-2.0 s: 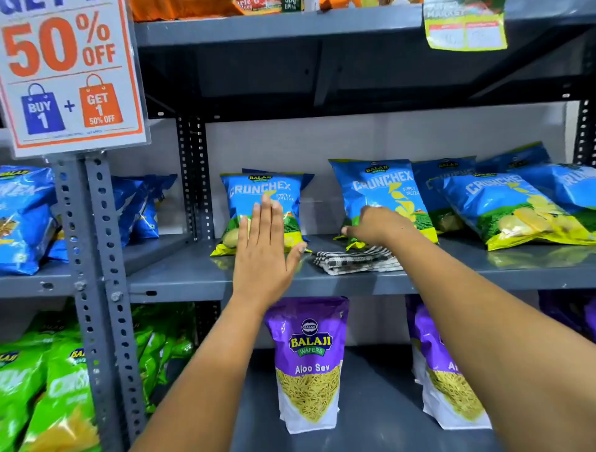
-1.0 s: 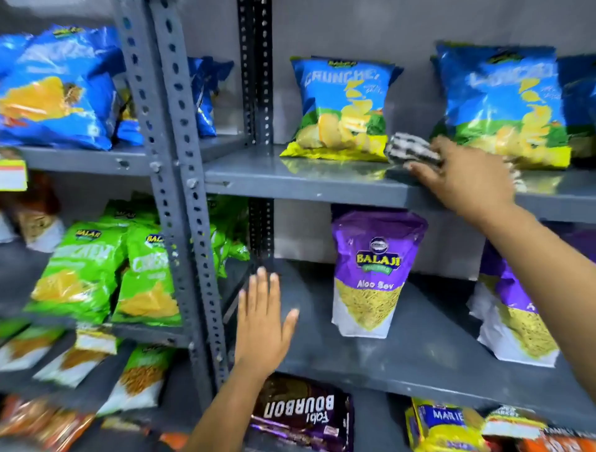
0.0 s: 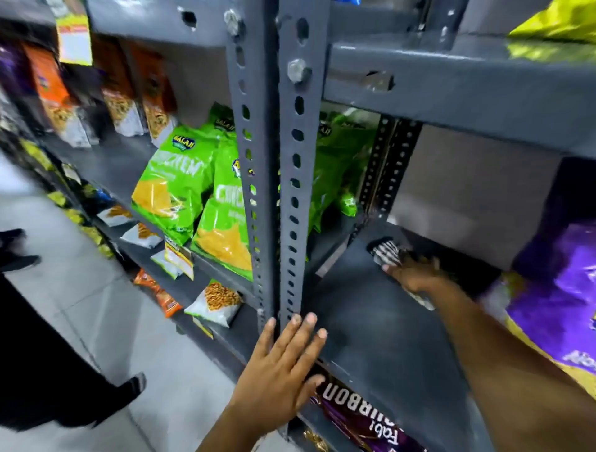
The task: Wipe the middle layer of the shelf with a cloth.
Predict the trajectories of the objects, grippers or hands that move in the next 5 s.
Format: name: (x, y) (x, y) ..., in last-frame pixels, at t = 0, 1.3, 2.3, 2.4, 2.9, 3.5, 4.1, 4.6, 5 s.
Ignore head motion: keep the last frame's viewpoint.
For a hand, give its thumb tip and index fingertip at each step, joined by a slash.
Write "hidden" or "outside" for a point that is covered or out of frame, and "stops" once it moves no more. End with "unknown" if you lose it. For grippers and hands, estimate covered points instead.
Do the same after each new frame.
black and white checkered cloth: (405, 267) (356, 327) (400, 374) (400, 365) (418, 418) outside outside outside outside
left hand: (322, 370)/(321, 323) (309, 323)/(292, 278) (309, 327)/(293, 286) (309, 329)/(293, 286) (380, 384)/(370, 340) (433, 378)/(420, 331) (435, 373)/(421, 329) (439, 383)/(420, 331) (433, 375)/(422, 330)
right hand: (385, 261)/(399, 250) (325, 341)/(324, 310) (373, 371)/(374, 348) (369, 346)/(374, 332) (379, 413)/(373, 371) outside outside outside outside

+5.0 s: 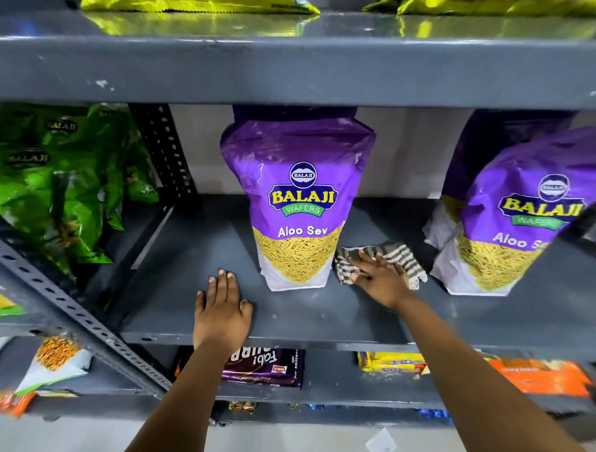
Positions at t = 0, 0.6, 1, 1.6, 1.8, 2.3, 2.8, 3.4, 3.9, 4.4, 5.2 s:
black and white checkered cloth: (380, 265) (387, 274) (390, 282) (388, 281) (388, 266) (391, 288) (412, 308) (362, 313) (459, 333) (570, 348) (535, 237)
left hand: (242, 295)/(227, 267) (242, 295)/(226, 267) (243, 295)/(226, 267) (310, 285)/(252, 263) (308, 283)/(257, 265) (300, 284)/(252, 266) (289, 292)/(254, 270) (270, 300)/(254, 274) (347, 340)/(334, 324) (416, 300)/(398, 272) (443, 298)/(404, 286)
right hand: (351, 274)/(347, 256) (359, 274)/(353, 268) (365, 289)/(360, 287) (361, 287)/(357, 282) (359, 261)/(354, 257) (357, 285)/(359, 281) (376, 303)/(375, 290) (331, 308)/(351, 286) (438, 316)/(447, 303) (543, 329)/(549, 320) (505, 233)/(510, 222)

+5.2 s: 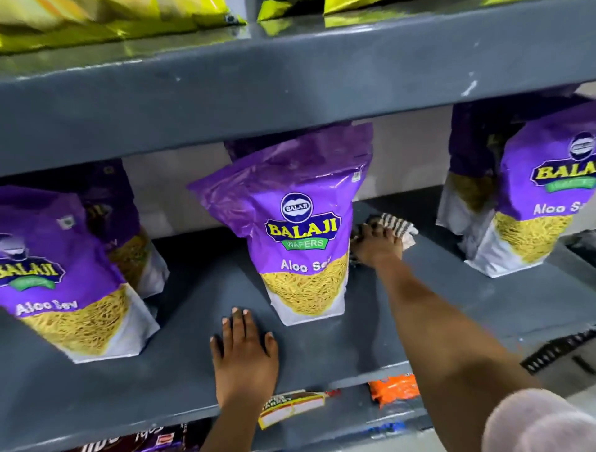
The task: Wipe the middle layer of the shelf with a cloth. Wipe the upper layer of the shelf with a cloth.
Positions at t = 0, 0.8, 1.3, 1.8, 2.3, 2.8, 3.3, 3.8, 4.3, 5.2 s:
black and white checkered cloth: (384, 236) (457, 330) (430, 321) (439, 311) (399, 288) (383, 257) (495, 323) (463, 332) (226, 385) outside
left hand: (270, 334)/(250, 323) (265, 330)/(242, 306) (264, 330)/(243, 309) (264, 331)/(243, 309) (266, 331)/(243, 306) (266, 334)/(243, 308) (266, 332)/(244, 308) (233, 363)/(210, 338) outside outside
right hand: (354, 238)/(363, 223) (435, 333)/(439, 307) (422, 333)/(422, 304) (432, 312)/(424, 288) (389, 299)/(385, 273) (355, 269)/(361, 246) (469, 332)/(474, 314) (450, 354)/(448, 327) (210, 411)/(216, 379) outside

